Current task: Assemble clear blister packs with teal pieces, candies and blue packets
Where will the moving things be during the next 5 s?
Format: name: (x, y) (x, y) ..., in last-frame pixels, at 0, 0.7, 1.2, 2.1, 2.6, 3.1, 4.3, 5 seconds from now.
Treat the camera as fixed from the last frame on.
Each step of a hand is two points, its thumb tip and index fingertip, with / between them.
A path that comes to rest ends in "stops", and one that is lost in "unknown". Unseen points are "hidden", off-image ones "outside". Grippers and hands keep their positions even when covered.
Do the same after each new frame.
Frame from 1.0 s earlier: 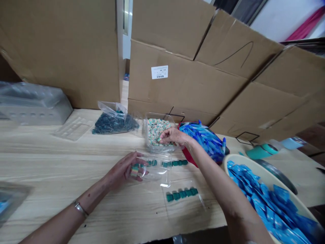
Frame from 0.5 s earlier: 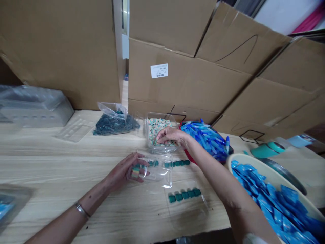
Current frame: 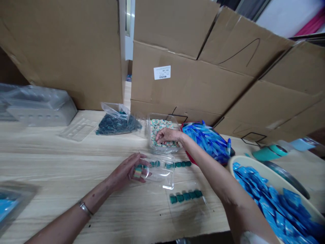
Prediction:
clear blister tray: (154, 171) (151, 172) (153, 168) (138, 173) (154, 171) (156, 179) (160, 184) (160, 185)
small white-green candy: hidden (157, 142) (154, 148) hidden hidden hidden hidden hidden
left hand: (140, 154)/(145, 157) (139, 154)/(145, 157) (137, 154)/(147, 158) (137, 157)/(147, 161) (141, 159)/(148, 158) (142, 161)/(148, 159) (148, 170)/(151, 164) (145, 166)/(151, 164)
right hand: (157, 145)/(157, 142) (157, 145)/(158, 143) (155, 152)/(155, 147) (137, 176)/(135, 174) (165, 142)/(160, 133) (207, 152)/(206, 152) (285, 237)/(266, 220) (193, 179)/(195, 173)

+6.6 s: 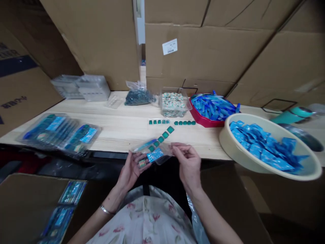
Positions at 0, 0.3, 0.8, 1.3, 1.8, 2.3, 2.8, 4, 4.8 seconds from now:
clear blister tray: (149, 155) (149, 155) (130, 154) (79, 140) (84, 139) (86, 137) stops
clear insert with teal pieces: (163, 143) (149, 151) (128, 150) (76, 137) (80, 137) (84, 135) stops
blue pen-shaped tube: (146, 145) (145, 145) (124, 142) (65, 134) (70, 133) hidden hidden hidden hidden
blue packet: (155, 155) (153, 155) (136, 155) (86, 136) (89, 136) (86, 137) stops
clear blister tray: hidden hidden hidden hidden hidden hidden hidden (156, 153) (168, 121)
left hand: (132, 151)/(142, 153) (138, 154)/(143, 151) (110, 156)/(114, 150) unknown
right hand: (175, 149)/(178, 151) (157, 154)/(160, 159) (139, 143)/(139, 138) (83, 124)/(85, 124) (84, 124)/(90, 128) (115, 116)/(114, 117) (157, 123)/(157, 126) (162, 131)/(156, 124) (186, 100)/(183, 100)

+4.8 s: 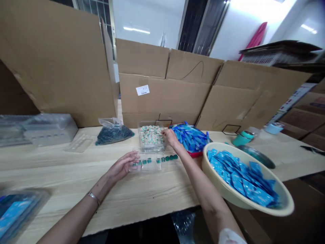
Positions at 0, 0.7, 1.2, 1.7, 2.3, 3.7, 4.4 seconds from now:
clear blister tray: (148, 163) (148, 160) (148, 160) (146, 160) (142, 164) (141, 161) (149, 163)
small white-green candy: hidden hidden hidden (149, 132) (137, 165) hidden (137, 167)
right hand: (164, 134)/(161, 134) (159, 131)/(159, 132) (159, 128)/(159, 130) (147, 132)/(149, 132) (137, 162)/(136, 163) (138, 163)/(137, 165) (148, 138)/(150, 140)

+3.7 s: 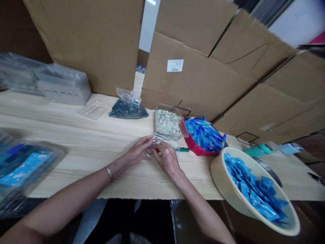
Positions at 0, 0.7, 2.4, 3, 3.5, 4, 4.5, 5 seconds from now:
clear blister tray: (158, 146) (167, 151) (167, 151) (166, 150) (167, 148) (158, 146) (165, 150) (166, 149)
small white-green candy: hidden hidden hidden (163, 117) (168, 122) (152, 149) hidden hidden
right hand: (156, 148)/(153, 149) (164, 123)/(165, 125) (162, 122)/(159, 124) (164, 120)/(162, 119) (167, 125)/(165, 122) (153, 149)/(150, 150) (167, 122)/(166, 124) unknown

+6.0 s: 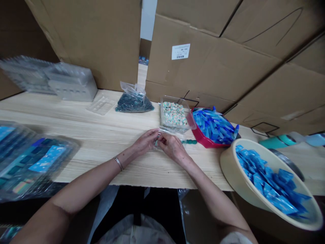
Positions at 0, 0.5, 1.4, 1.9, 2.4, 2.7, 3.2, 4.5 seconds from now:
clear blister tray: (164, 140) (163, 139) (170, 141) (170, 142) (169, 142) (171, 142) (170, 143) (142, 161)
blue pen-shaped tube: hidden hidden hidden hidden (174, 134) (176, 135) (176, 136) (147, 150)
blue packet: hidden hidden hidden hidden hidden hidden (295, 179) (148, 165)
left hand: (159, 134)/(161, 130) (158, 133)/(160, 130) (158, 135)/(162, 130) (158, 133)/(160, 130) (159, 135)/(162, 132) (160, 136)/(163, 132) (159, 137)/(163, 133) (127, 158)/(131, 151)
right hand: (160, 142)/(158, 142) (159, 141)/(155, 144) (199, 113)/(197, 110) (208, 119)/(206, 118) (182, 140)/(179, 136) (248, 156)/(247, 153) (278, 183)/(274, 183) (191, 164)/(186, 162)

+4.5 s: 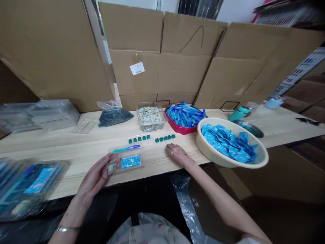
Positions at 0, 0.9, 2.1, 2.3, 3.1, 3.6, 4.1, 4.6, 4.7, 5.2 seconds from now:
clear blister tray: (125, 159) (124, 182) (66, 200) (23, 197) (28, 186) stops
clear insert with teal pieces: (166, 141) (125, 175) (65, 193) (17, 193) (21, 185) stops
blue pen-shaped tube: (126, 148) (117, 172) (50, 190) (0, 193) outside hidden hidden hidden hidden hidden
blue packet: (131, 161) (132, 179) (77, 195) (37, 188) (36, 178) stops
clear blister tray: hidden hidden hidden hidden hidden hidden (116, 134) (140, 169) (143, 173) (145, 141)
left hand: (111, 159)/(113, 154) (101, 185)/(112, 178) (18, 222)/(20, 211) outside outside (91, 129)/(88, 128) (93, 142)/(99, 143) (128, 149)/(132, 138) (136, 155)/(140, 144) (136, 136)/(138, 131)
right hand: (171, 151)/(167, 151) (135, 182)/(138, 183) (80, 177)/(86, 168) (40, 168)/(45, 168) (52, 161)/(57, 151) (127, 155)/(125, 159) (135, 134)/(141, 120) (140, 155)/(136, 143) (139, 159)/(134, 149) (160, 117)/(159, 116)

